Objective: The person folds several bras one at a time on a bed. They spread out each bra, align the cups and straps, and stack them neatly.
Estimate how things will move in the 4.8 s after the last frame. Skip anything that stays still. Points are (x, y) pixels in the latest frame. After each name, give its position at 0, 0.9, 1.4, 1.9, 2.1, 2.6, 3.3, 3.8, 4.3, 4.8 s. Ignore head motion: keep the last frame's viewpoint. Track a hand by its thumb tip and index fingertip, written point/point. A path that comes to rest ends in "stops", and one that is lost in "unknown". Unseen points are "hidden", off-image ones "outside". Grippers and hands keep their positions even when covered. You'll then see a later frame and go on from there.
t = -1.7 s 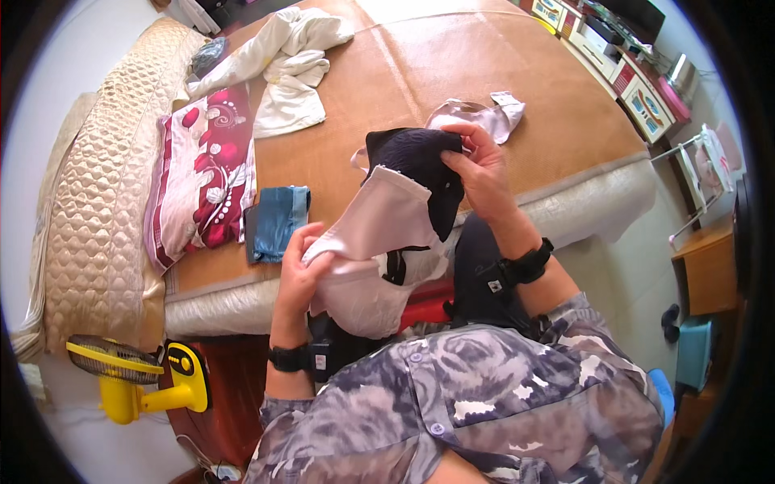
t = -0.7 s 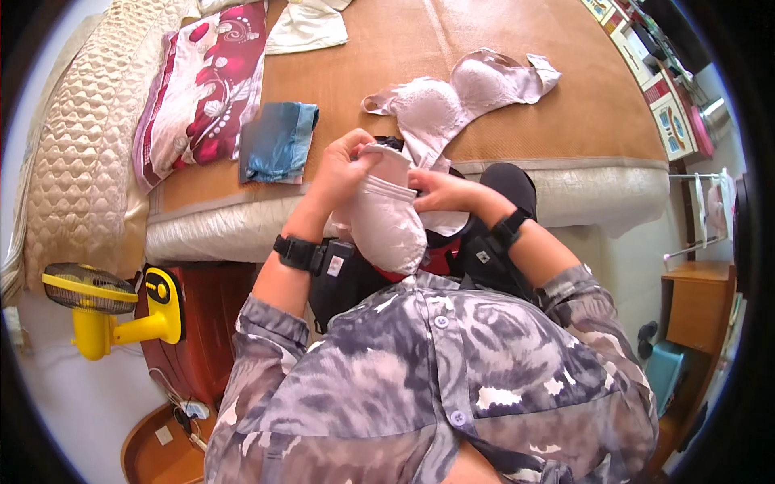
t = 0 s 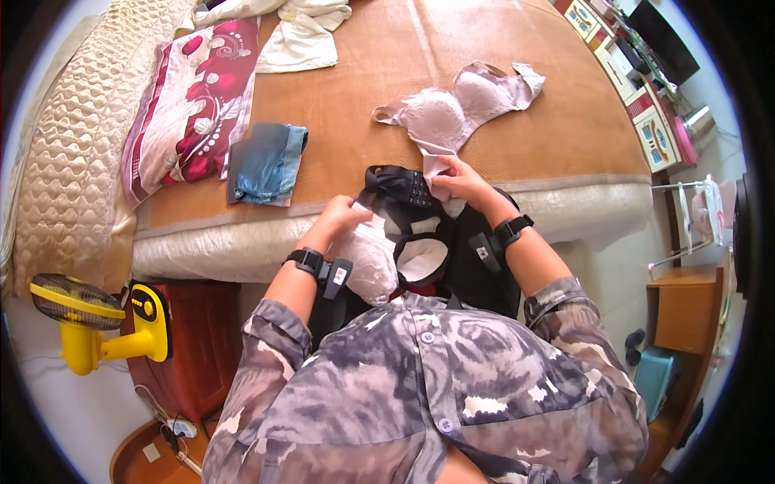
pale pink embroidered bra: (367, 257) (348, 242) (361, 191) (351, 230) stops
black bra: (406, 218) (407, 221) (405, 178) (388, 128) stops
left hand: (369, 214)/(363, 213) (346, 179)/(343, 166) (333, 132)/(322, 90) (332, 202)/(331, 197) stops
right hand: (433, 177)/(438, 158) (486, 171)/(489, 171) (488, 175)/(493, 172) (493, 178)/(498, 176) stops

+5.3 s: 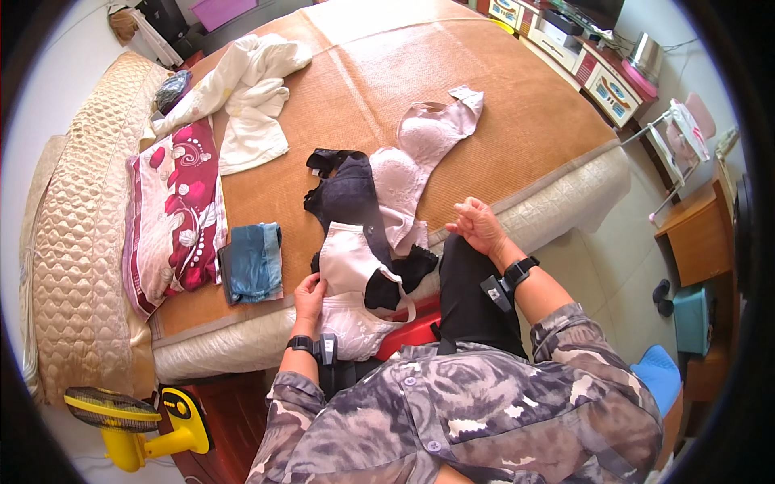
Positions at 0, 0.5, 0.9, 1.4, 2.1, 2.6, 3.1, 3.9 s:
pale pink embroidered bra: (349, 295) (349, 295) (349, 293) (349, 296) (337, 306) (330, 297) (309, 306) (365, 307)
left hand: (325, 280)/(322, 272) (325, 281)/(323, 274) (324, 279)/(322, 272) (325, 280)/(323, 274) (311, 263)/(319, 260) (278, 265)/(288, 244) (224, 288)/(239, 256) (325, 297)/(331, 277)
right hand: (457, 206)/(471, 213) (457, 215)/(476, 216) (454, 206)/(460, 204) (457, 209)/(466, 210) (413, 230)/(415, 231) (595, 171)/(583, 167) (350, 310)/(331, 289) (367, 256)/(347, 253)

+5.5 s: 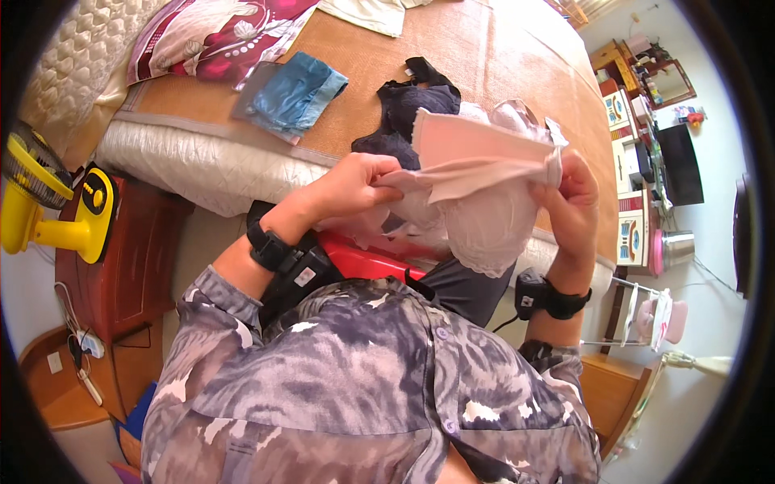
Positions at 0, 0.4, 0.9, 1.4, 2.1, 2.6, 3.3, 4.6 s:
pale pink embroidered bra: (478, 194) (482, 240) (466, 226) (465, 222) (409, 158) (476, 165) (490, 154) (451, 162)
left hand: (398, 198)/(399, 192) (419, 196)/(429, 187) (417, 203)/(417, 202) (422, 199)/(433, 203) (383, 122)/(392, 112) (439, 153)/(455, 139) (416, 160)/(444, 202) (380, 150)/(387, 145)
right hand: (531, 186)/(541, 177) (536, 260)/(548, 238) (552, 164)/(551, 175) (527, 169)/(522, 167) (470, 185)/(457, 186) (509, 212)/(454, 155) (516, 170)/(497, 155) (498, 200)/(489, 183)

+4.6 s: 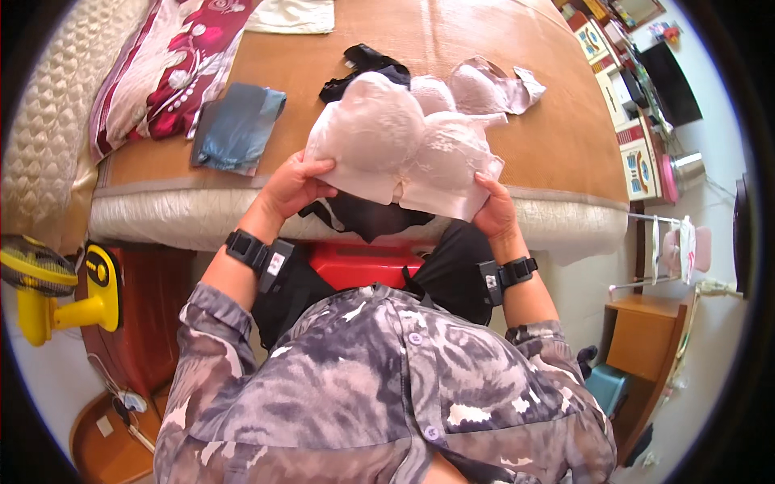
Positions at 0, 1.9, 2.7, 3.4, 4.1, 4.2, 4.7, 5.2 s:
pale pink embroidered bra: (406, 151) (566, 163) (554, 154) (536, 167) stops
black bra: (367, 208) (367, 208) (367, 208) (358, 151) (376, 175) (381, 173) (374, 180) (413, 150)
left hand: (331, 159)/(340, 151) (460, 197)/(483, 196) (461, 198)/(485, 192) (335, 148)/(309, 136) (378, 169)/(387, 156) (375, 173)/(384, 158) (360, 194)/(376, 169) (305, 157)/(308, 157)
right hand: (475, 174)/(463, 157) (554, 169)/(556, 178) (562, 169)/(559, 171) (510, 143)/(502, 138) (413, 162)/(396, 162) (419, 158)/(404, 153) (413, 174)/(388, 158) (470, 121)/(448, 93)

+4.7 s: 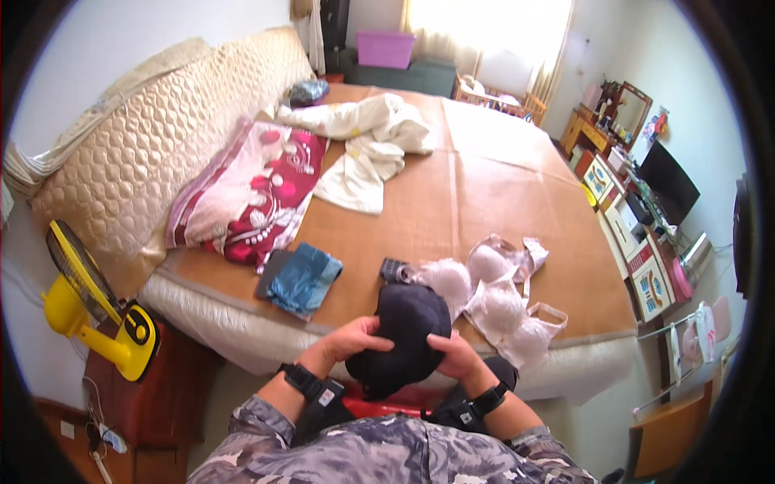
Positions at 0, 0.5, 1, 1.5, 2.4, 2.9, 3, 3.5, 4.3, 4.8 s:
black bra: (403, 336) (428, 316) (408, 337) (488, 260) (410, 335) (422, 355) (424, 354) (429, 361) (424, 351) (424, 337)
left hand: (392, 346)/(405, 330) (357, 314)/(359, 315) (361, 283)/(362, 286) (331, 275)/(335, 274) (415, 311)/(420, 302) (416, 330)/(415, 297) (419, 332)/(420, 297) (408, 329)/(414, 317) (420, 310)/(417, 298) (408, 335)/(421, 305)
right hand: (431, 334)/(415, 322) (470, 297)/(458, 277) (464, 311)/(432, 299) (552, 254)/(527, 227) (472, 332)/(462, 308) (435, 335)/(442, 326) (438, 331)/(447, 324) (439, 342)/(456, 336) (431, 356)/(413, 331) (442, 332)/(424, 322)

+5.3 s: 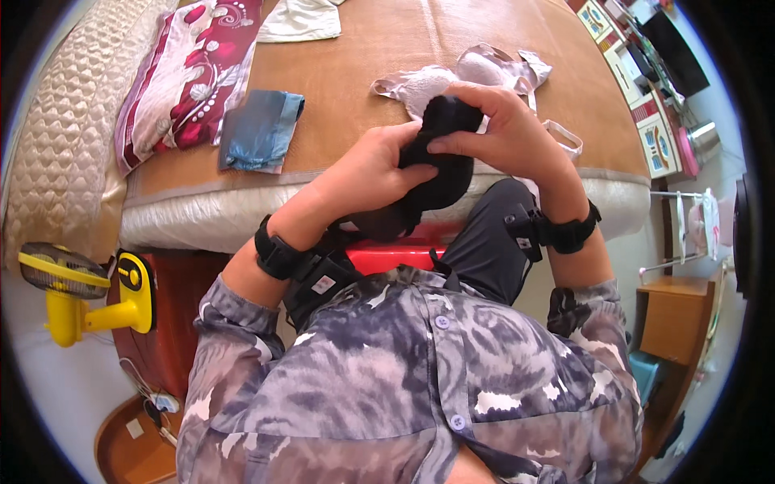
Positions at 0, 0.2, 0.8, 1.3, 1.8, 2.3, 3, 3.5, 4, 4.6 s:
black bra: (430, 169) (446, 177) (468, 171) (455, 116) (458, 184) (459, 185) (470, 192) (474, 193) (476, 193) (472, 199)
left hand: (433, 175)/(442, 148) (432, 199)/(446, 175) (343, 204)/(360, 190) (304, 126)/(320, 127) (312, 162)/(313, 157) (346, 180)/(347, 186) (433, 166)/(439, 159) (446, 172)/(446, 169) (438, 161)/(436, 157) (446, 176)/(445, 174)
right hand: (444, 141)/(438, 113) (458, 141)/(450, 119) (561, 96)/(554, 81) (580, 147)/(567, 149) (544, 230)/(530, 226) (532, 234)/(534, 230) (547, 235)/(548, 230) (552, 229)/(551, 224) (549, 212)/(550, 207) (470, 164)/(464, 157)

